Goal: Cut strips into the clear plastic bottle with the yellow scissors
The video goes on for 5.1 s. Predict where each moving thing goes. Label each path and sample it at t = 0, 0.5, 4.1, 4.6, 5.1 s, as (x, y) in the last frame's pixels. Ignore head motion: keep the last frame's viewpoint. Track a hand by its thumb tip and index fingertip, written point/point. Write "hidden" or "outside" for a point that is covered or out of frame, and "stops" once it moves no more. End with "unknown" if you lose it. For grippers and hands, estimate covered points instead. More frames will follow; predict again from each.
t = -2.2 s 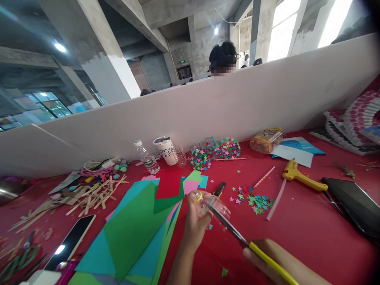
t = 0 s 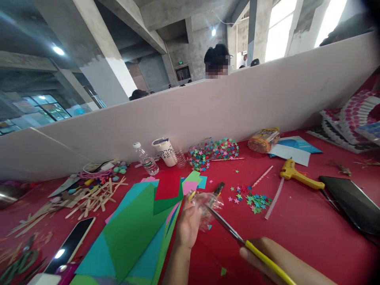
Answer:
clear plastic bottle top with yellow neck ring: (205, 207) (198, 201) (211, 207) stops
left hand: (195, 204)/(196, 193) (193, 196)/(193, 191) (213, 206)/(202, 196) (214, 207)/(204, 197) (214, 209)/(203, 196)

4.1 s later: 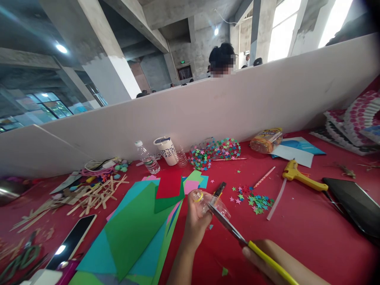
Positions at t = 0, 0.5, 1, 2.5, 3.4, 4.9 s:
clear plastic bottle top with yellow neck ring: (213, 207) (214, 209) (213, 208) (199, 201) (201, 203) (205, 206)
left hand: (215, 205)/(203, 195) (216, 207)/(206, 196) (216, 209)/(205, 195) (193, 198)/(190, 192) (199, 201)/(195, 193) (206, 206)/(196, 192)
right hand: (244, 251)/(253, 276) (242, 248)/(255, 271) (239, 245)/(257, 273) (244, 255)/(256, 271) (246, 260)/(255, 279) (241, 252)/(261, 274)

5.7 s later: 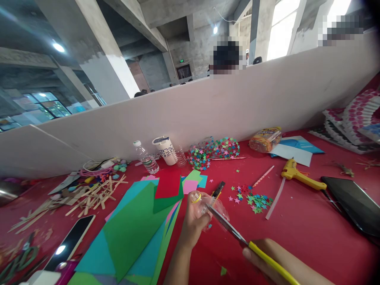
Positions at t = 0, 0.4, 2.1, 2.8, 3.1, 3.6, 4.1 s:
clear plastic bottle top with yellow neck ring: (210, 210) (215, 211) (204, 205) stops
left hand: (212, 210)/(203, 197) (216, 214)/(208, 200) (197, 203)/(197, 192) (193, 202)/(189, 188) (196, 201)/(191, 188) (198, 201)/(191, 187) (199, 200)/(190, 189)
right hand: (241, 249)/(248, 267) (244, 249)/(255, 271) (239, 244)/(262, 264) (246, 252)/(254, 264) (245, 255)/(254, 268) (244, 262)/(255, 274) (245, 262)/(252, 275)

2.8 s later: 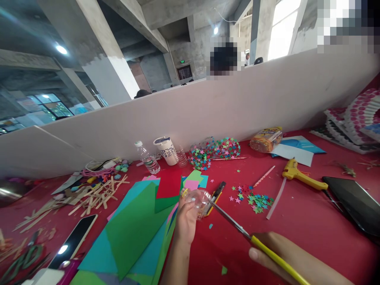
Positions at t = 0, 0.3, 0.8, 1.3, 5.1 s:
clear plastic bottle top with yellow neck ring: (199, 202) (202, 203) (201, 203) (202, 203) (212, 207)
yellow-handled scissors: (249, 237) (248, 239) (246, 244) (246, 245) (246, 240)
left hand: (194, 201)/(190, 188) (197, 201)/(192, 188) (199, 201)/(191, 187) (200, 200)/(191, 189) (218, 212)/(208, 197)
right hand: (247, 252)/(255, 264) (246, 254)/(255, 267) (245, 261)/(255, 274) (245, 261)/(253, 274) (243, 250)/(252, 272)

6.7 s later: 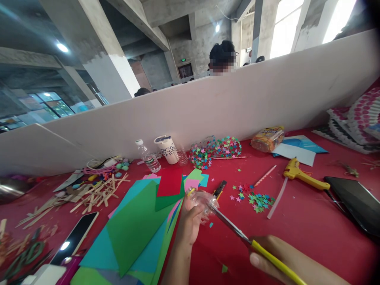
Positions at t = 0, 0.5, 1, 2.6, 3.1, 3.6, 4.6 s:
clear plastic bottle top with yellow neck ring: (204, 203) (203, 204) (211, 204) (228, 176) (230, 171) (213, 163) (194, 153)
yellow-handled scissors: (249, 241) (248, 247) (250, 241) (266, 169) (258, 175) (250, 181) (234, 203)
left hand: (203, 205)/(196, 190) (200, 205)/(192, 187) (210, 203)/(200, 187) (221, 177)/(208, 165) (232, 177)/(232, 180) (211, 169)/(208, 167) (198, 169)/(193, 159)
right hand: (247, 258)/(259, 271) (248, 262)/(257, 276) (244, 253)/(254, 267) (239, 171)/(247, 173) unknown

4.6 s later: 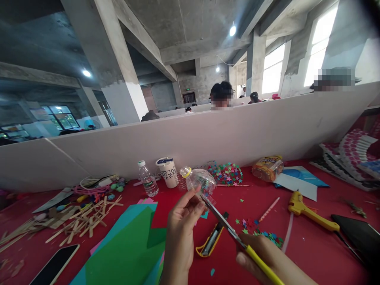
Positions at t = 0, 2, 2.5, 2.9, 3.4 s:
clear plastic bottle top with yellow neck ring: (201, 182) (201, 186) (206, 191) (206, 192) (211, 194)
left hand: (205, 200)/(199, 188) (200, 198)/(199, 203) (206, 200)/(206, 207) (206, 200)/(206, 208) (214, 204)/(215, 210)

